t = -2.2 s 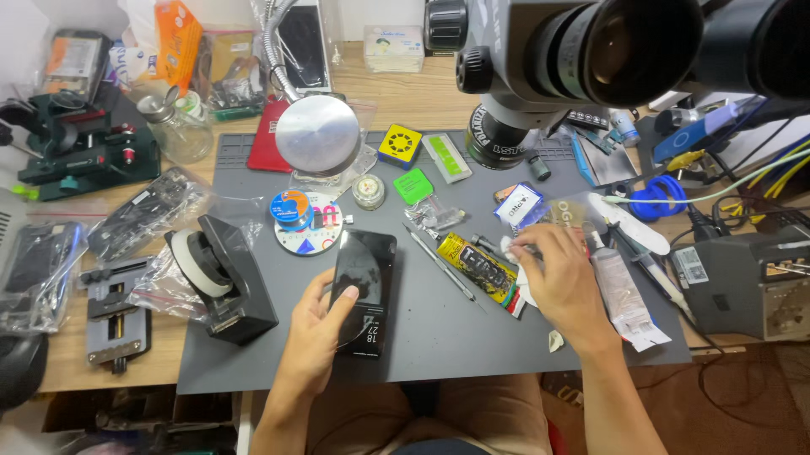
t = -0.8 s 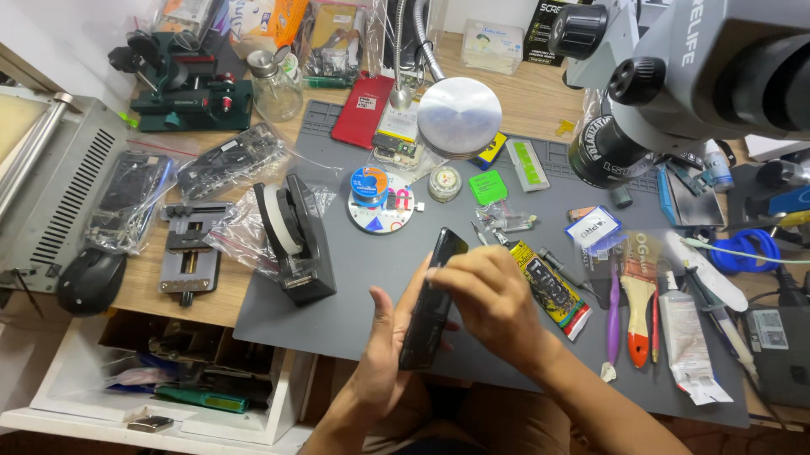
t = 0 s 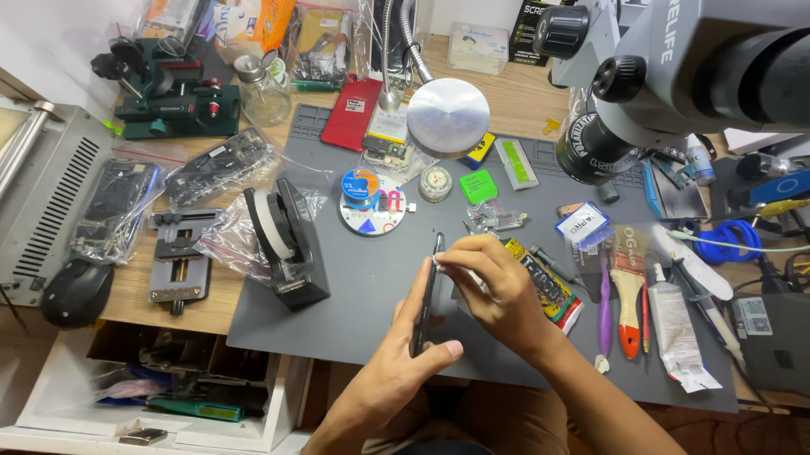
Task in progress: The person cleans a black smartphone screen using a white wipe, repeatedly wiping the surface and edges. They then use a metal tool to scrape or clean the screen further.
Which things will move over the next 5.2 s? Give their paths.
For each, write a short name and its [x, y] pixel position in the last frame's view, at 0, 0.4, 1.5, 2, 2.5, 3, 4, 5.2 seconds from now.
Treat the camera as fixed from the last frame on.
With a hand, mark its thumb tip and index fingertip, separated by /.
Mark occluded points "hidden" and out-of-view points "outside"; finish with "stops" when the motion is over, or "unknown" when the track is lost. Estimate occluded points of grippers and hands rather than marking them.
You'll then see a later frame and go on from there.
black smartphone: [428, 294] [430, 293] [415, 279] [412, 278] [443, 284] stops
white wipe: [439, 263] [474, 269] [495, 282] [491, 285] [474, 296] [474, 315] [472, 306] [538, 308]
small clear bottle: [478, 216] [478, 216] [474, 259] [466, 267] [447, 279] [443, 269] [448, 275] [451, 222]
left hand: [455, 342]/[425, 263] [458, 344]/[425, 259] [415, 286]/[406, 245] [414, 297]/[386, 252] [443, 290]/[448, 266] [437, 283]/[446, 254] [442, 284]/[456, 263] [451, 235]/[447, 197]
right hand: [447, 268]/[440, 257] [474, 250]/[464, 241] [475, 274]/[479, 255] [468, 280]/[475, 262] [451, 294]/[447, 277] [474, 278]/[468, 268] [473, 283]/[472, 267] [541, 289]/[549, 272]

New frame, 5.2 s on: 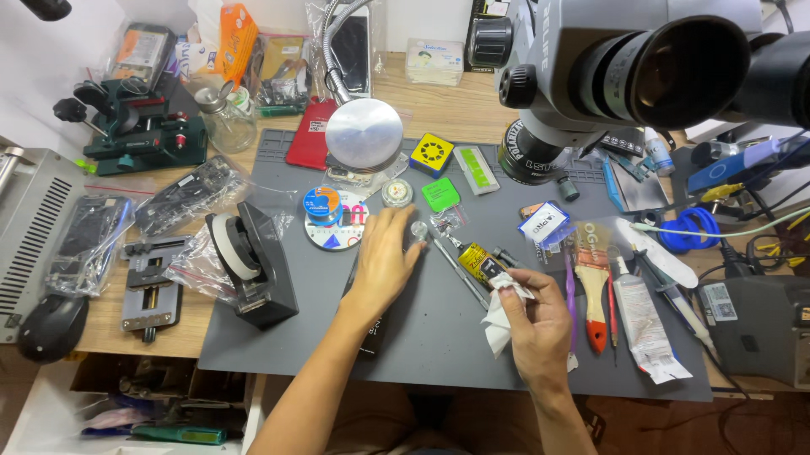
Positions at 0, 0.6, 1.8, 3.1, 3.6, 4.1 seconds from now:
black smartphone: [371, 310] [371, 310] [357, 310] [312, 308] [335, 302] [326, 309]
white wipe: [502, 310] [537, 310] [462, 310] [373, 336] [379, 321] [380, 304]
left hand: [419, 244]/[412, 208] [474, 293]/[463, 292] [372, 304]/[374, 280] [364, 302]/[373, 282] [372, 298]/[385, 274] [372, 302]/[380, 278]
right hand: [504, 291]/[511, 274] [545, 291]/[555, 275] [466, 307]/[467, 271] [402, 361]/[375, 338] [404, 343]/[378, 325] [412, 322]/[380, 305]

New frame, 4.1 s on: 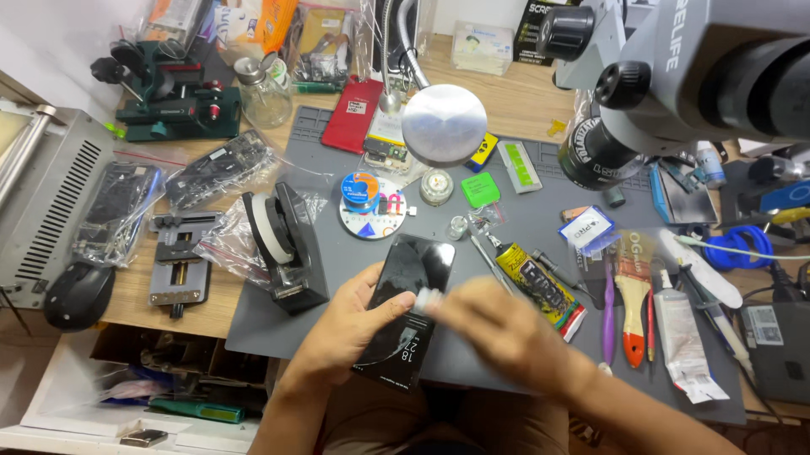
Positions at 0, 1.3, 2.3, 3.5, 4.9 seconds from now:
black smartphone: [404, 311] [405, 326] [404, 326] [407, 315] [399, 334]
white wipe: [428, 301] [434, 295] [440, 272] [417, 318] [428, 290]
left hand: [412, 296]/[418, 272] [412, 306]/[427, 300] [413, 308]/[426, 301] [412, 298]/[421, 299] [406, 316]/[424, 303]
right hand: [459, 323]/[428, 302] [465, 336]/[438, 313] [453, 294]/[445, 281] [442, 344]/[423, 321] [447, 317]/[433, 291]

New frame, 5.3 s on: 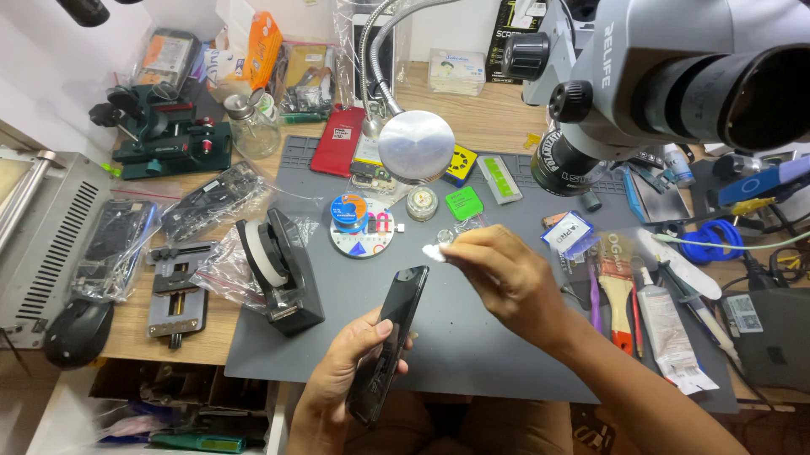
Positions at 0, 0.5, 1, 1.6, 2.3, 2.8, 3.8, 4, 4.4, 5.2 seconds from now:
black smartphone: [387, 344] [392, 323] [388, 315] [383, 318] [391, 334] [396, 334] [337, 365] [214, 344] [195, 347] [216, 342]
white wipe: [434, 253] [395, 330] [388, 346] [432, 338] [443, 335] [488, 318] [432, 277] [324, 292] [301, 293] [286, 291]
left hand: [389, 322]/[413, 316] [394, 305]/[404, 304] [389, 297]/[400, 297] [379, 302]/[394, 303] [385, 318]/[413, 295] [395, 315]/[412, 298] [337, 349]/[350, 316] [202, 335]/[217, 307] [180, 334]/[195, 312] [204, 326]/[230, 313]
right hand: [454, 261]/[444, 249] [426, 351]/[400, 332] [428, 372]/[395, 352] [461, 345]/[441, 342] [448, 314]/[436, 308] [492, 307]/[481, 300] [434, 274]/[433, 263] [350, 288]/[350, 278] [358, 259]/[349, 244] [298, 318]/[303, 327]

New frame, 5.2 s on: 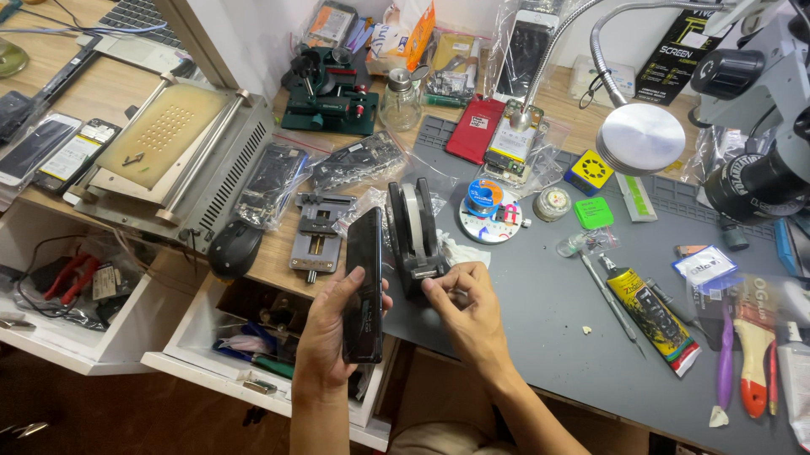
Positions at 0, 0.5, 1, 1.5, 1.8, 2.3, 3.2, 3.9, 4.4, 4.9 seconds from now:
black smartphone: [363, 286] [411, 304] [433, 313] [433, 322] [454, 344] [405, 279] [399, 294] [401, 292] [482, 304] [496, 300]
white wipe: [466, 255] [466, 255] [466, 255] [466, 255] [466, 255] [466, 255] [466, 255] [455, 246] [531, 292] [553, 273]
left hand: [361, 268]/[375, 263] [421, 292]/[418, 263] [444, 313]/[429, 273] [443, 314]/[432, 278] [459, 335]/[478, 295] [386, 300]/[376, 257] [374, 286]/[400, 251] [371, 286]/[400, 254] [468, 286]/[484, 262] [476, 280]/[494, 257]
right hand: [429, 283]/[429, 293] [484, 307]/[481, 299] [482, 324]/[501, 300] [482, 321]/[500, 287] [479, 346]/[480, 290] [447, 328]/[442, 305] [470, 257]/[463, 247] [445, 256]/[450, 238] [522, 299]/[521, 296] [566, 253]/[578, 235]

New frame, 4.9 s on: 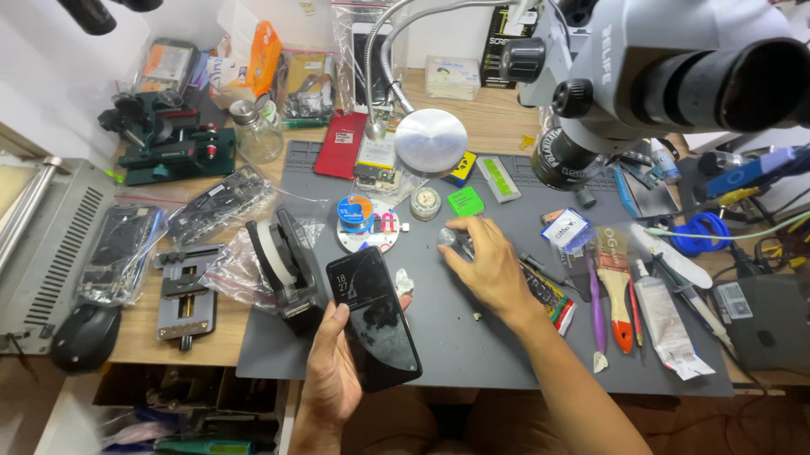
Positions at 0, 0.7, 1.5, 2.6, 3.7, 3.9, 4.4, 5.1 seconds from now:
black smartphone: [373, 317] [381, 312] [376, 313] [392, 336] [379, 372] [377, 376] [378, 367] [378, 363]
white wipe: [402, 283] [408, 277] [403, 275] [413, 320] [400, 347] [376, 410] [362, 441] [368, 435]
small clear bottle: [449, 240] [447, 265] [445, 248] stops
left hand: [343, 305]/[368, 273] [353, 294]/[381, 270] [348, 295]/[371, 263] [385, 310]/[405, 297] [371, 337]/[400, 300] [371, 342]/[401, 308] [373, 336]/[399, 311] [377, 337]/[393, 294]
right hand: [444, 250]/[450, 230] [448, 265]/[431, 256] [444, 260]/[447, 240] [427, 335]/[414, 327] [440, 328]/[420, 317] [439, 393]/[404, 372] [423, 434]/[397, 408] [419, 447]/[393, 409]

